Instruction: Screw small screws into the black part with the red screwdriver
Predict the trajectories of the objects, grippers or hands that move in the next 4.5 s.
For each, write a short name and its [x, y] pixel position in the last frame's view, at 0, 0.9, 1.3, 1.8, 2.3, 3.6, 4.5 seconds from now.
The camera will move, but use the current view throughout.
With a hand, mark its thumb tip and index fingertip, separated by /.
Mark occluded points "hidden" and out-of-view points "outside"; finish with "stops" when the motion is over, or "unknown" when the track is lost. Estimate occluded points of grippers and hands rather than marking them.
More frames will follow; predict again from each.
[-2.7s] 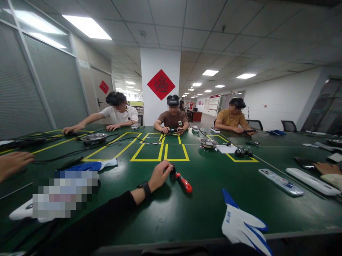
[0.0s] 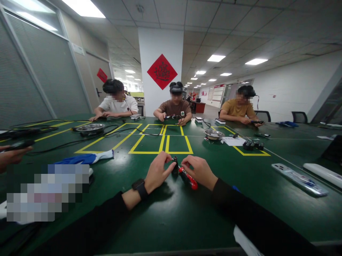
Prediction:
red and black screwdriver: [188, 178] [188, 178] [188, 178] [188, 178] [187, 179] [200, 150] [200, 149]
left hand: [175, 165]/[173, 161] [179, 174]/[177, 168] [179, 174]/[177, 168] [179, 173]/[178, 167] [180, 166]/[181, 162] [180, 170]/[180, 163] [180, 168]/[180, 165]
right hand: [184, 166]/[183, 166] [180, 169]/[181, 170] [179, 170]/[181, 170] [180, 169]/[182, 169] [188, 170]/[181, 172] [189, 159]/[185, 155] [188, 157]/[187, 151]

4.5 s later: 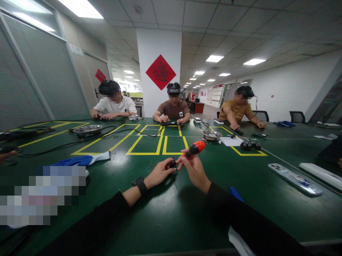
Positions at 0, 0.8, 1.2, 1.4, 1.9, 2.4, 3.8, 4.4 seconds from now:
red and black screwdriver: [191, 151] [190, 146] [191, 147] [190, 145] [188, 143] [188, 143] [191, 145] [191, 149]

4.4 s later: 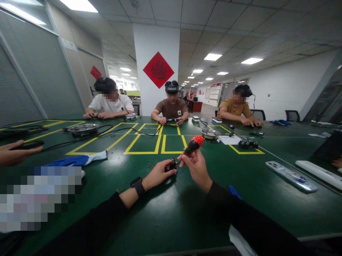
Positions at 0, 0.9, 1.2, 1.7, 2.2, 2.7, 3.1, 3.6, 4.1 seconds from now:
red and black screwdriver: [191, 148] [190, 145] [190, 146] [194, 149] [202, 155] [200, 154] [202, 153] [217, 155] [205, 152]
left hand: [177, 171]/[178, 165] [177, 171]/[177, 168] [177, 171]/[177, 167] [177, 170]/[179, 165] [176, 170]/[179, 165] [177, 170]/[179, 165] [176, 170]/[179, 165] [176, 170]/[178, 163] [175, 174]/[172, 154]
right hand: [183, 156]/[186, 152] [187, 154]/[184, 147] [186, 155]/[185, 149] [186, 155]/[189, 149] [187, 154]/[192, 154] [185, 155]/[190, 153] [191, 152]/[190, 152] [202, 150]/[196, 157] [193, 153]/[195, 158]

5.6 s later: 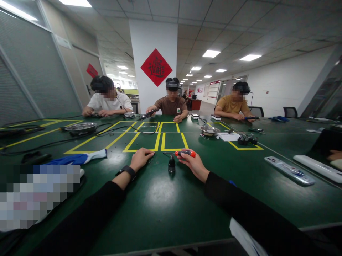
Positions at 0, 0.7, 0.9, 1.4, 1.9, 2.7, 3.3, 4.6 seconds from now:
red and black screwdriver: [183, 153] [181, 154] [181, 153] [181, 169] [182, 163] [184, 153] [184, 153] [194, 169]
left hand: [153, 154]/[153, 153] [156, 155]/[156, 156] [158, 156]/[156, 156] [156, 150]/[156, 151] [170, 163]/[171, 168] [176, 170]/[175, 156] [175, 171]/[176, 164] [175, 166]/[177, 161]
right hand: [182, 155]/[182, 150] [183, 155]/[181, 151] [183, 155]/[181, 151] [182, 176]/[178, 170] [174, 164]/[173, 162] [177, 165]/[177, 164] [174, 167]/[175, 167] [193, 160]/[183, 164]

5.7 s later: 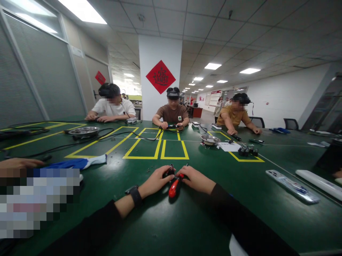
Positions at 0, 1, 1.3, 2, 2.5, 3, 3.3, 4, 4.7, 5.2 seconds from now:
red and black screwdriver: [175, 185] [178, 187] [177, 187] [174, 188] [196, 151] [194, 160] [193, 160] [193, 152] [193, 154] [193, 157]
right hand: [183, 180]/[177, 177] [184, 180]/[178, 179] [183, 182]/[177, 179] [182, 180]/[176, 176] [189, 160]/[188, 156] [185, 167]/[182, 162] [184, 168]/[181, 162] [188, 160]/[185, 153] [183, 163]/[184, 157] [183, 165]/[183, 157]

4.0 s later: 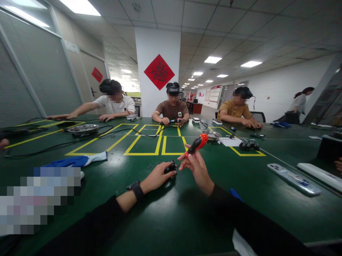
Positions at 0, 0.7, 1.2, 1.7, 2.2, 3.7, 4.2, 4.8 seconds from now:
right hand: [189, 155]/[187, 148] [185, 158]/[185, 152] [184, 160]/[184, 151] [190, 154]/[187, 147] [187, 155]/[187, 150] [187, 157]/[186, 148] stops

